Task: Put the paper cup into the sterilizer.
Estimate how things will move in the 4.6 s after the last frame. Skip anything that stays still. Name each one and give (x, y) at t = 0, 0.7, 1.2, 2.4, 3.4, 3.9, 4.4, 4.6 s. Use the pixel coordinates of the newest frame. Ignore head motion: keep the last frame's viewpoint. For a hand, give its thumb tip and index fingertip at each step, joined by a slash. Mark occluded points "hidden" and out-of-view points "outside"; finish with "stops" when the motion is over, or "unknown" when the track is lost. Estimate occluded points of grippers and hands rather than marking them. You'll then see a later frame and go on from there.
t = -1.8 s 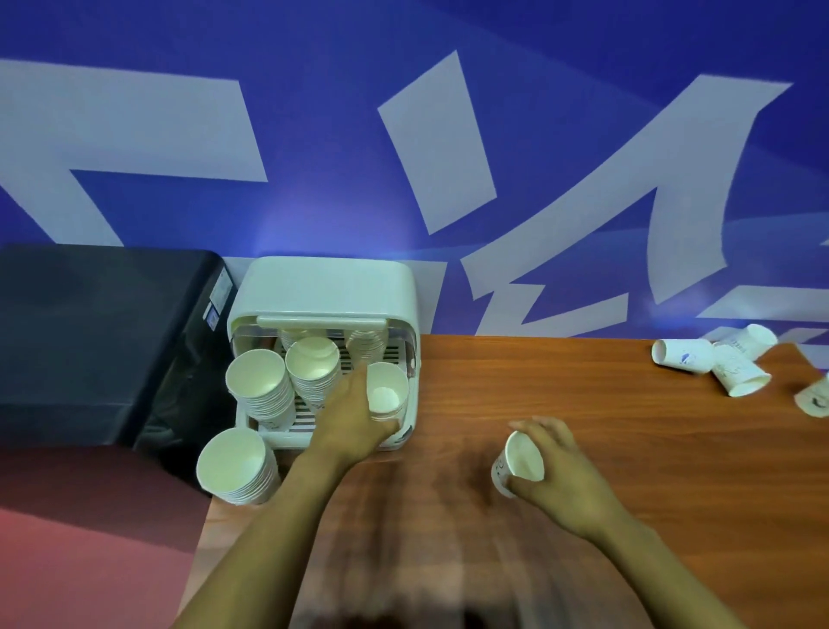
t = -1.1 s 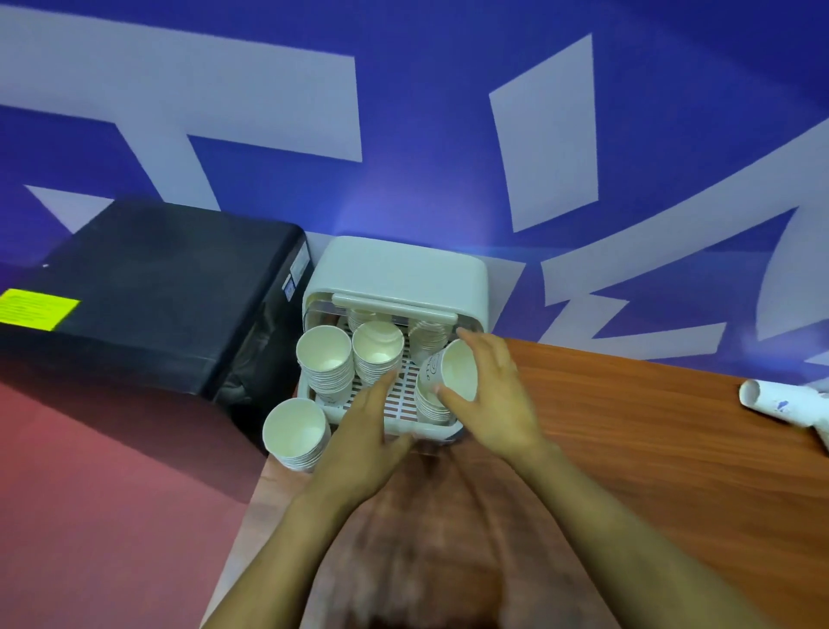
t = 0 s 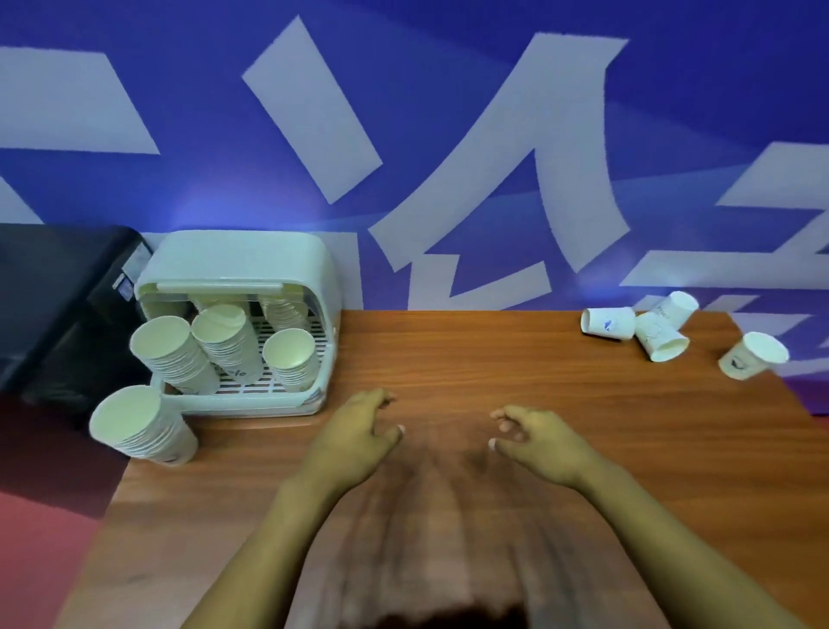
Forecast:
paper cup with blue logo: (609, 323) (609, 323) (609, 323) (614, 335) (541, 392) (460, 419) (373, 390) (304, 343)
paper cup with line drawing: (661, 337) (661, 337) (661, 337) (663, 345) (604, 396) (524, 417) (478, 395) (442, 382)
left hand: (402, 426)/(400, 394) (572, 413)/(563, 391) (607, 370)/(598, 338) (622, 349)/(605, 311) (555, 414)/(533, 355) (462, 436)/(449, 360) (376, 406)/(362, 343) (305, 365)/(297, 304)
right hand: (489, 444)/(489, 420) (658, 444)/(652, 435) (689, 375)/(685, 349) (674, 346)/(678, 335) (610, 394)/(611, 350) (525, 409)/(529, 369) (471, 388)/(476, 350) (429, 372)/(441, 335)

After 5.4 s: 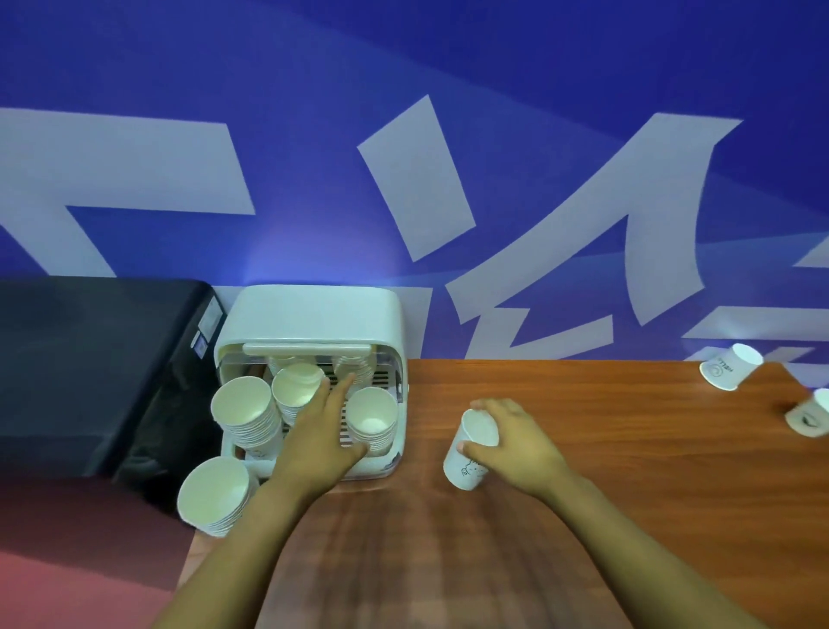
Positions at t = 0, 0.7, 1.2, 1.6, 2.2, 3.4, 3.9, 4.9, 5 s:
paper cup with line drawing: (470, 449) (372, 409) stops
paper cup with smiley face: (731, 367) (731, 367) (731, 367) (731, 367) (731, 367) (743, 365) (738, 387) (574, 454) (548, 463)
paper cup with dark logo: (811, 414) (811, 414) (811, 414) (811, 414) (811, 414) (812, 412) (801, 420) (654, 477) (632, 489)
left hand: (368, 445)/(352, 370) (343, 436)/(328, 369) (448, 444)/(440, 391) (581, 486)/(568, 439) (601, 475)/(586, 435) (768, 379)/(763, 340) (757, 381)/(743, 356) (603, 503)/(570, 422) (593, 505)/(543, 434)
right hand: (459, 441)/(469, 400) (358, 432)/(368, 366) (495, 453)/(491, 426) (624, 486)/(614, 466) (681, 508)/(670, 486) (824, 406)/outside (813, 417)/(809, 388) (663, 496)/(650, 433) (638, 508)/(624, 441)

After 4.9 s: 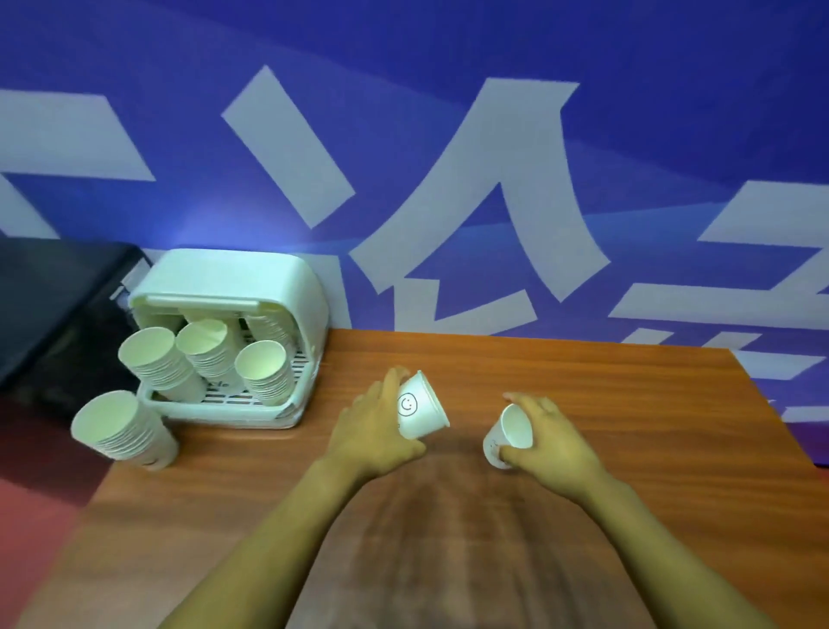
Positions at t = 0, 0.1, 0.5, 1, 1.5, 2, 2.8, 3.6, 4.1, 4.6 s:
paper cup with smiley face: (420, 406) (387, 411) (307, 402) (225, 329) (239, 356) hidden hidden hidden hidden hidden
paper cup with dark logo: (508, 436) (479, 444) (427, 424) (398, 408) (300, 373) (231, 353) (259, 350) stops
tall stack of paper cups: (123, 431) (123, 431) (123, 431) (123, 431) (123, 431) (123, 431) (123, 431) (136, 429) (186, 370) (221, 379)
left hand: (423, 446)/(412, 375) (406, 445)/(382, 383) (317, 426)/(294, 373) (245, 348)/(213, 303) (225, 383)/(224, 328) (160, 391)/(164, 338) (138, 398)/(147, 351) (113, 457)/(112, 411) (153, 394)/(157, 340) (189, 389)/(208, 343)
right hand: (498, 449)/(504, 393) (466, 456)/(472, 398) (415, 437)/(418, 380) (378, 416)/(403, 364) (284, 384)/(303, 334) (212, 362)/(233, 317) (245, 372)/(270, 326) (114, 462)/(144, 412) (159, 399)/(190, 356) (217, 395)/(245, 356)

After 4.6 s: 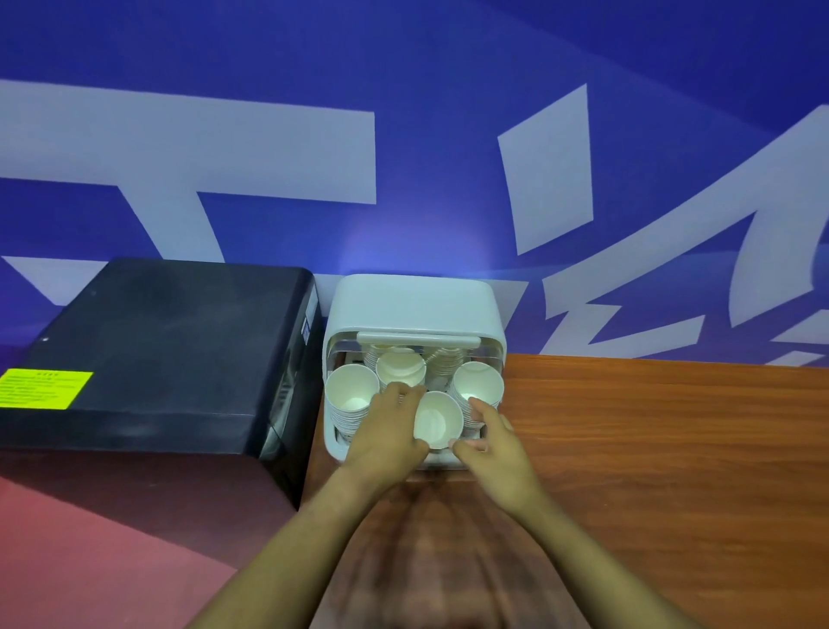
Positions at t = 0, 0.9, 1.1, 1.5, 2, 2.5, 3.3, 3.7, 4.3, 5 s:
paper cup with dark logo: (477, 386) (476, 376) (475, 369) hidden hidden hidden hidden hidden hidden hidden
tall stack of paper cups: (437, 421) (436, 425) (451, 418) (446, 413) (446, 411) (442, 407) (476, 383) (476, 378) (471, 380) (465, 391)
short stack of paper cups: (475, 396) (474, 383) (473, 374) (465, 364) (467, 361) (467, 361) hidden hidden hidden hidden
stack of paper cups: (351, 397) (351, 397) (351, 397) (351, 397) (332, 415) (337, 406) (327, 406) (328, 401) (340, 382) (344, 390)
stack of paper cups: (400, 371) (407, 360) (405, 364) (406, 373) (405, 377) (412, 376) (405, 385) (403, 391) (414, 397) (420, 391)
left hand: (421, 437)/(425, 383) (446, 367)/(436, 355) (435, 374)/(419, 358) (436, 379)/(420, 355) (411, 383)/(382, 355) (410, 363)/(384, 356) (405, 378)/(387, 362) (405, 374)/(388, 367) (420, 395)/(403, 354) (425, 396)/(409, 348)
right hand: (455, 444)/(467, 397) (451, 403)/(466, 400) (452, 398)/(468, 385) (449, 387)/(458, 367) (451, 407)/(457, 363) (432, 427)/(447, 364) (396, 401)/(407, 356) (387, 407)/(404, 367) (419, 422)/(426, 372) (484, 406)/(465, 396)

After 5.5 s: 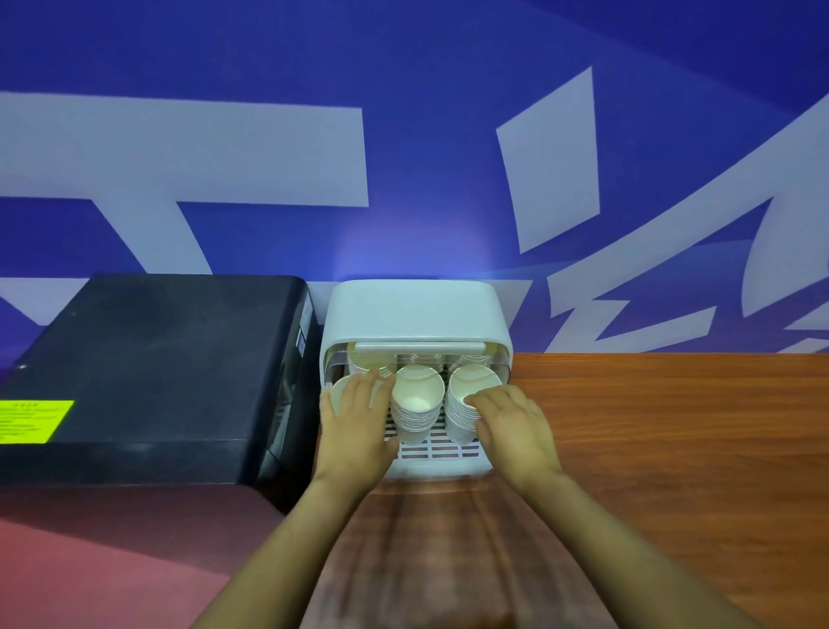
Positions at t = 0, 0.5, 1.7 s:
stack of paper cups: (345, 398) (366, 391) hidden
clear sterilizer lid with white handle: (420, 346) (420, 346) (427, 367)
left hand: (394, 436)/(390, 373) (368, 412)/(387, 373) (378, 387)/(395, 363)
right hand: (484, 442)/(467, 412) (493, 417)/(475, 406) (472, 380)/(460, 361)

